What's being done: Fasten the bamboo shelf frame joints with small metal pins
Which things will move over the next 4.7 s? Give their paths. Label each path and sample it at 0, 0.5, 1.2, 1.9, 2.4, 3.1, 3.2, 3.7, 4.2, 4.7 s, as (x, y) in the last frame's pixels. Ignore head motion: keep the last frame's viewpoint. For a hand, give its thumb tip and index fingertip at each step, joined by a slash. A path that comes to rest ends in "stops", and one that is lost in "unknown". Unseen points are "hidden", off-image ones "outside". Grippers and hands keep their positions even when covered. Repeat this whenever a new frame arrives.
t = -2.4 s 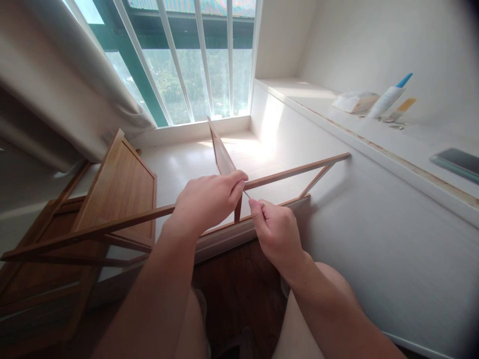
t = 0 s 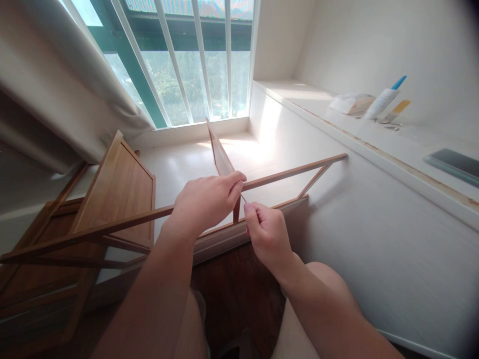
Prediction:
left hand: (242, 184)/(245, 184) (241, 184)/(245, 184) (241, 183)/(244, 184) (241, 184)/(245, 185) (242, 184)/(243, 184) (241, 185)/(244, 181) (241, 184)/(244, 181) (241, 184)/(244, 183) (240, 182)/(243, 170) (227, 166)/(232, 159)
right hand: (248, 207)/(250, 230) (248, 208)/(259, 227) (249, 209)/(260, 224) (249, 207)/(263, 222) (248, 203)/(259, 226) (244, 205)/(252, 229) (244, 206)/(253, 229) (249, 203)/(252, 228) (243, 206)/(258, 226) (244, 247)/(252, 243)

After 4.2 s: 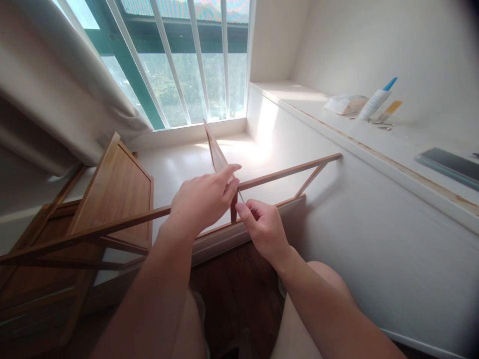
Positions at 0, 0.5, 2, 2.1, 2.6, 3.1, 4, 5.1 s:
left hand: (236, 181)/(239, 171) (223, 166)/(228, 159) (228, 295)/(224, 285) (229, 297)/(223, 290) (219, 313)/(211, 304) (204, 334)/(198, 335) (210, 334)/(202, 340) (214, 336)/(214, 324)
right hand: (239, 205)/(254, 225) (241, 246)/(250, 242) (228, 311)/(232, 323) (232, 310)/(235, 325) (230, 307)/(229, 324) (213, 328)/(207, 336) (217, 329)/(210, 341) (218, 326)/(203, 318)

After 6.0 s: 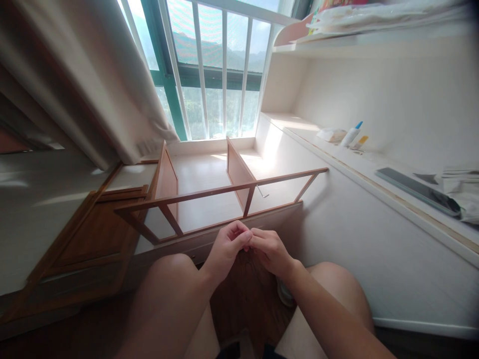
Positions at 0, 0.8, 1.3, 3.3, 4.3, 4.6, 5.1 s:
left hand: (250, 234)/(247, 240) (245, 254)/(245, 255) (244, 256)/(244, 258) (251, 184)/(253, 185) (254, 183)/(262, 177) stops
right hand: (252, 243)/(245, 251) (254, 257)/(242, 263) (257, 260)/(242, 266) unknown

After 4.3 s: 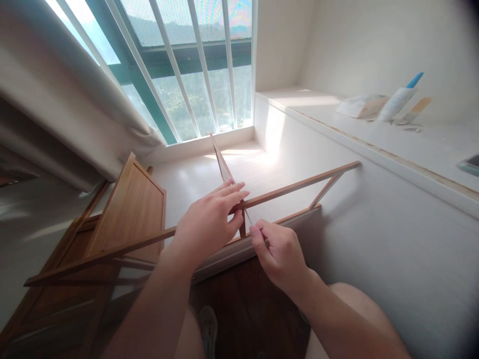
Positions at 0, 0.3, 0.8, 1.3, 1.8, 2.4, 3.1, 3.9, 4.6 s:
right hand: (253, 231)/(263, 248) (254, 231)/(263, 248) (253, 231)/(262, 254) (258, 236)/(273, 258) (254, 232)/(265, 249) (254, 231)/(264, 247) (254, 230)/(264, 246) (253, 227)/(257, 253) (252, 233)/(262, 257)

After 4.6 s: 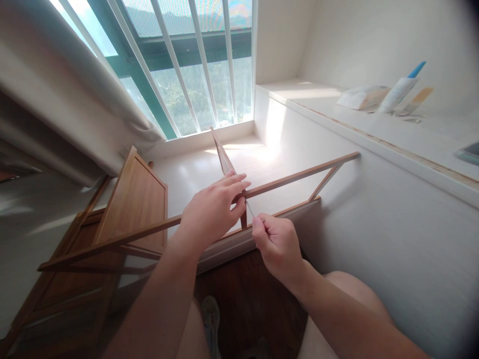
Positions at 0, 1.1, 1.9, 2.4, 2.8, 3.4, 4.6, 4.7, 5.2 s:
right hand: (254, 221)/(263, 243) (253, 220)/(263, 235) (257, 219)/(268, 230) (255, 218)/(268, 231) (255, 217)/(269, 233) stops

